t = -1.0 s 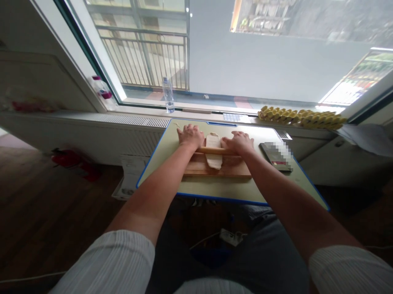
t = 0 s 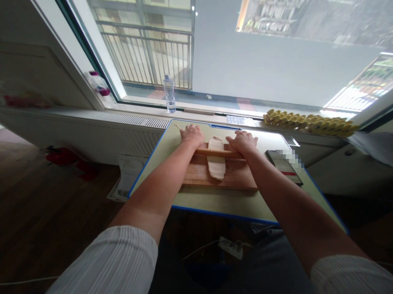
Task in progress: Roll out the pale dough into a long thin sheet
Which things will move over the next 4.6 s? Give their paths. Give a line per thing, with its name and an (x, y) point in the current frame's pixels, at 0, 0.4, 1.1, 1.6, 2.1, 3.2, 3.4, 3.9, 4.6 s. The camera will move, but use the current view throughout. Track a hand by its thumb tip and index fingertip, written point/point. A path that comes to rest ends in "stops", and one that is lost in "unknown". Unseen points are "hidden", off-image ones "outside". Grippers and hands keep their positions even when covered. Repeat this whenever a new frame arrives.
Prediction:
wooden rolling pin: (217, 154) (216, 155) (216, 158) (217, 165) (217, 174) (217, 170) (216, 167) (216, 161) (216, 155)
left hand: (202, 132)/(199, 130) (203, 135)/(200, 133) (204, 141)/(202, 139) (204, 151)/(201, 143) (206, 162)/(201, 151) (205, 156)/(201, 151) (204, 153)/(201, 147) (204, 144)/(201, 141) (200, 129)/(199, 128)
right hand: (227, 137)/(235, 134) (227, 140)/(235, 137) (226, 143)/(234, 138) (230, 153)/(237, 146) (233, 167)/(238, 158) (232, 165)/(229, 163) (231, 159)/(231, 153) (228, 149)/(234, 143) (229, 135)/(235, 133)

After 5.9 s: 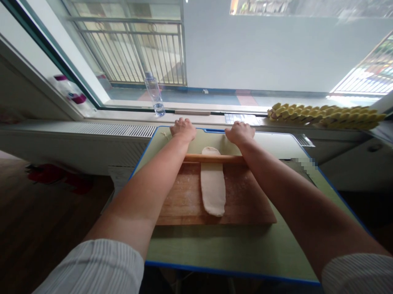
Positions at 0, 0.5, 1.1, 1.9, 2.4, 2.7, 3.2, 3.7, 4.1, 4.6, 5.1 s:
wooden rolling pin: (214, 159) (214, 159) (213, 161) (213, 173) (214, 181) (214, 183) (214, 193) (214, 191) (214, 187) (215, 192) (215, 208)
left hand: (191, 126)/(188, 123) (191, 126)/(188, 124) (191, 130)/(190, 127) (190, 132)/(191, 129) (192, 137)/(193, 133) (197, 150)/(196, 142) (200, 173)/(196, 160) (200, 171)/(196, 159) (199, 161)/(195, 153) (201, 172)/(195, 160) (202, 194)/(194, 175)
right hand: (228, 129)/(234, 127) (229, 130)/(235, 127) (231, 131)/(235, 130) (234, 136)/(236, 135) (238, 139)/(236, 141) (233, 152)/(239, 146) (231, 174)/(241, 162) (229, 174)/(237, 163) (229, 165)/(239, 156) (228, 176)/(241, 161) (232, 201)/(233, 185)

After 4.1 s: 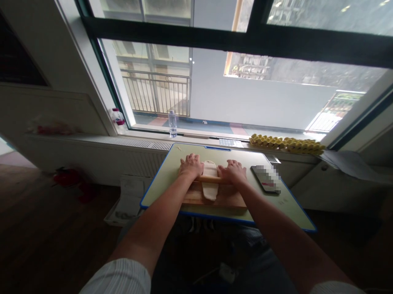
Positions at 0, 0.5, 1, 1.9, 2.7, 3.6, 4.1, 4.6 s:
wooden rolling pin: (211, 180) (212, 183) (212, 190) (212, 193) (211, 183) (210, 177) (211, 180) (211, 183)
left hand: (202, 162)/(200, 159) (204, 168)/(200, 163) (204, 179)/(199, 171) (204, 183)/(201, 174) (204, 170)/(200, 165) (203, 161)/(199, 159) (201, 165)/(199, 162) (199, 168)/(199, 166)
right hand: (221, 166)/(227, 162) (220, 171)/(228, 164) (221, 182)/(223, 178) (222, 186)/(228, 179) (220, 172)/(225, 165) (219, 164)/(224, 161) (221, 167)/(224, 163) (221, 172)/(224, 166)

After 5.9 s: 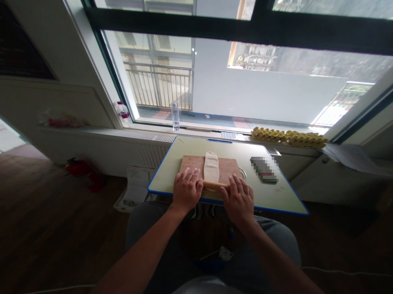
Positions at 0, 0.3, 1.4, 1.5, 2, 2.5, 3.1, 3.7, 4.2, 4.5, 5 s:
wooden rolling pin: (212, 185) (212, 187) (212, 176) (212, 176) (212, 170) (212, 171) (213, 179) stops
left hand: (200, 180)/(200, 170) (199, 184)/(199, 174) (202, 166)/(201, 162) (203, 164)/(201, 161) (203, 158)/(202, 155) (204, 158)/(202, 155) (203, 173)/(201, 165) (204, 168)/(202, 160) (206, 162)/(201, 156) (205, 161)/(201, 155) (203, 164)/(202, 158)
right hand: (224, 188)/(228, 177) (224, 192)/(227, 183) (221, 170)/(225, 166) (221, 168)/(224, 165) (219, 161)/(223, 156) (220, 162)/(224, 157) (222, 174)/(224, 167) (221, 166)/(225, 160) (221, 161)/(224, 160) (220, 164)/(223, 162) (220, 167)/(225, 165)

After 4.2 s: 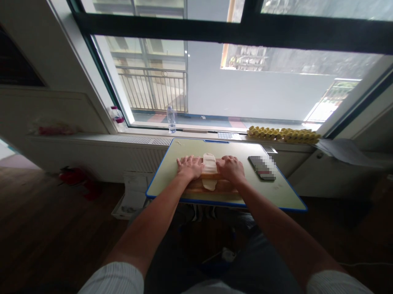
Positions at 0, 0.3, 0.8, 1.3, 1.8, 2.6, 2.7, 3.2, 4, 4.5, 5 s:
wooden rolling pin: (210, 176) (210, 176) (211, 177) (211, 177) (211, 175) (211, 168) (211, 167) (211, 168) stops
left hand: (204, 163)/(199, 157) (203, 163)/(199, 157) (201, 166)/(200, 159) (203, 165)/(202, 159) (205, 163)/(201, 159) (202, 151)/(199, 151) (202, 151)/(199, 150) (203, 153)/(200, 153) (201, 158)/(200, 159) (207, 162)/(205, 160) (206, 160)/(203, 160)

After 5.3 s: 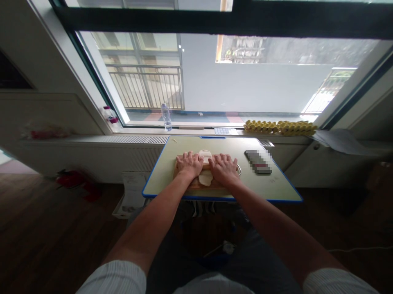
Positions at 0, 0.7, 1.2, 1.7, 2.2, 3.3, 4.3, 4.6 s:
wooden rolling pin: (206, 167) (207, 164) (206, 162) (207, 160) (207, 159) (207, 158) (206, 161) (206, 165)
left hand: (202, 157)/(199, 157) (201, 153)/(199, 152) (202, 150)/(199, 149) (200, 147)/(198, 147) (199, 142)/(197, 144) (200, 140)/(197, 141) (202, 149)/(198, 146) (202, 154)/(198, 149)
right hand: (211, 161)/(212, 158) (209, 154)/(212, 154) (206, 152)/(213, 151) (207, 150)/(214, 148) (209, 145)/(214, 145) (209, 142)/(213, 141) (210, 150)/(216, 145) (211, 155)/(215, 148)

